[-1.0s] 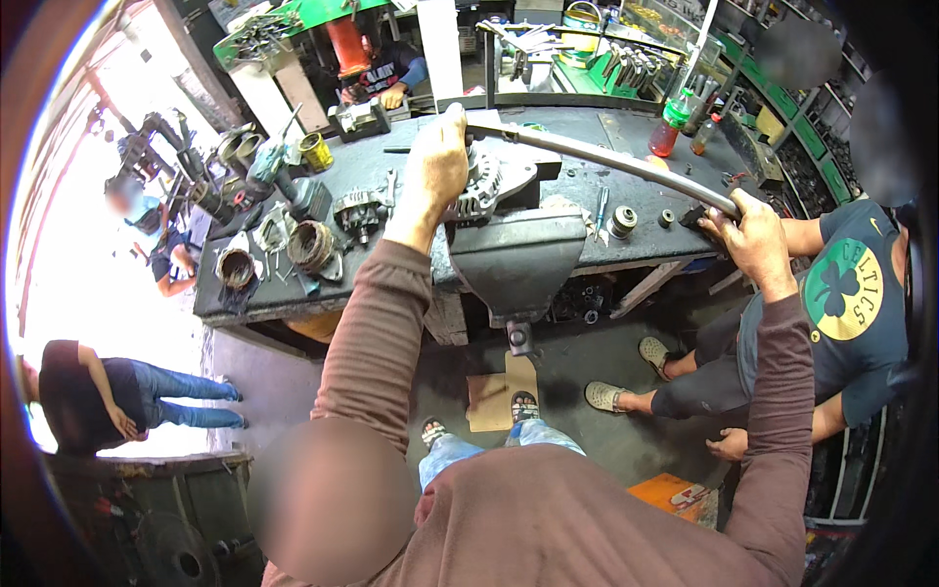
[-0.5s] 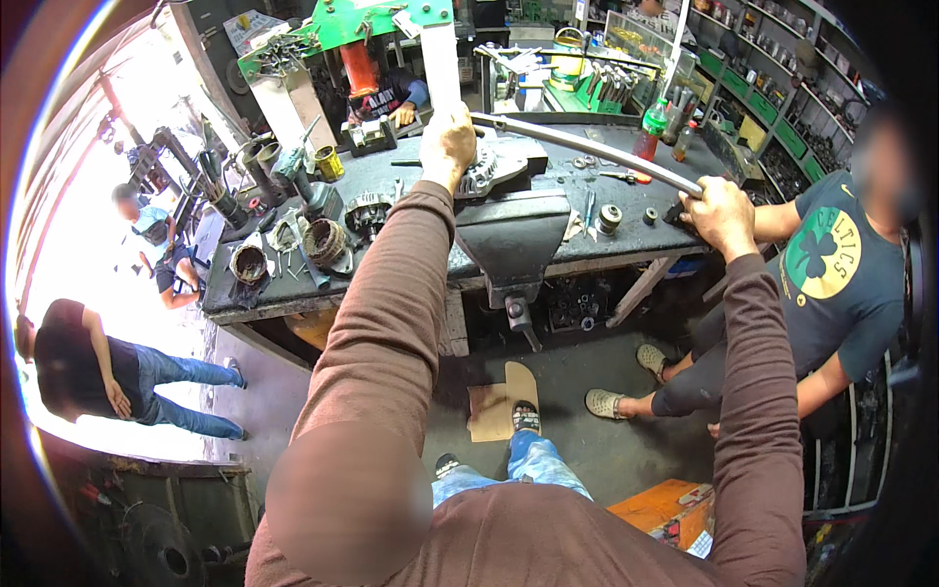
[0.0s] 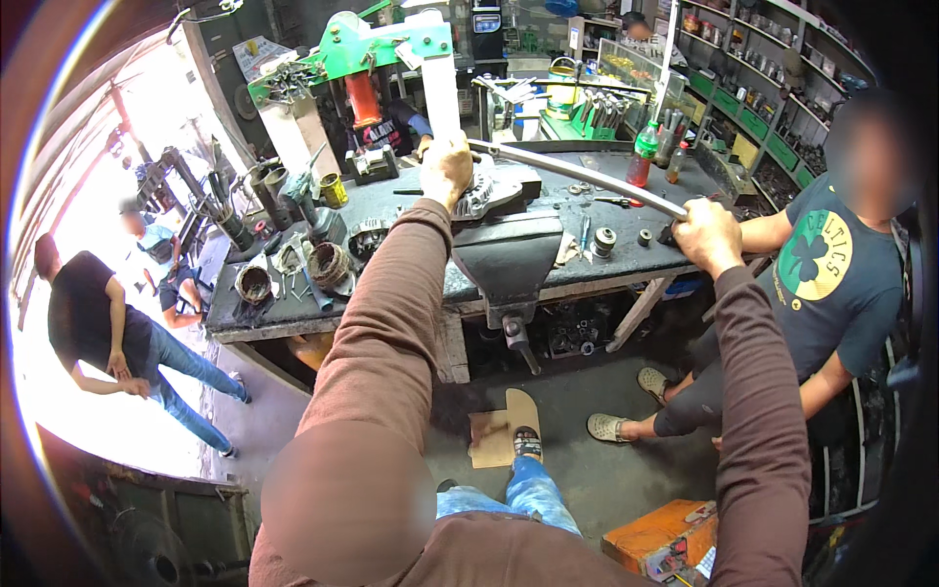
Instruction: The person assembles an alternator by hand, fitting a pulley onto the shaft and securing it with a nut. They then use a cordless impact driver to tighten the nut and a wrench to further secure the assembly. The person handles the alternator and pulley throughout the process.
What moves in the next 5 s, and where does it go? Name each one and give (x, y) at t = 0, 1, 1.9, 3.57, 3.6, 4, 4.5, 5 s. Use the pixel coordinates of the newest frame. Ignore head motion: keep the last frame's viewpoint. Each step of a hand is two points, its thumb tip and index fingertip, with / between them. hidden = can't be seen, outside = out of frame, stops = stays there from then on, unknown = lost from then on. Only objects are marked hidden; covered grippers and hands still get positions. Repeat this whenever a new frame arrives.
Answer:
long steel breaker bar wrench: (581, 173) (583, 187) (422, 247) (424, 205) stops
alternator front housing with pulley and rotor: (481, 188) (481, 188) (481, 188) (465, 199) (464, 199) (460, 212) (465, 197) (467, 199)
steel bench vise handle: (524, 351) (524, 351) hidden (536, 400) (535, 400) (531, 397) (598, 349) (576, 297)
left hand: (461, 151)/(457, 142) (459, 148)/(464, 135) (391, 237)/(386, 224) (422, 199)/(455, 201) (421, 201)/(454, 202) (412, 209)/(445, 210) (428, 197)/(459, 198) (445, 201)/(477, 204)
right hand: (685, 222)/(689, 220) (685, 240)/(695, 235) (427, 311)/(434, 318) (562, 368)/(564, 374) (555, 370)/(558, 375) (573, 369)/(572, 376) (642, 305)/(646, 310) (603, 270)/(595, 283)

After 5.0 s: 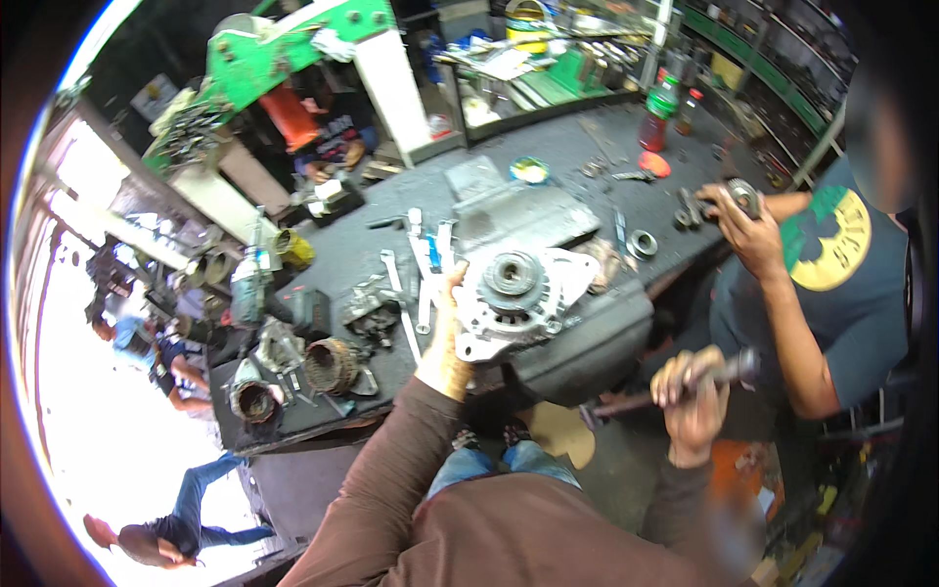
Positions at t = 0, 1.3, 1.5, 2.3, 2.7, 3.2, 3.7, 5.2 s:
alternator front housing with pulley and rotor: (516, 298) (393, 386) (321, 443) (246, 439) (209, 446) (226, 453) (227, 417) (211, 391)
steel bench vise handle: (668, 390) hidden hidden (308, 472) stops
left hand: (459, 263)/(502, 255) (357, 363)/(406, 338) (298, 430)/(338, 396) (275, 478)/(241, 417) (229, 464)/(213, 435) (253, 471)/(227, 444) (259, 435)/(237, 406) (249, 411)/(238, 376)
right hand: (708, 379)/(692, 381) (551, 524)/(519, 466) (396, 459)/(394, 415) (302, 398)/(277, 411) (239, 419)/(247, 431) (255, 385)/(264, 391) (288, 383)/(286, 383) (291, 376)/(286, 374)

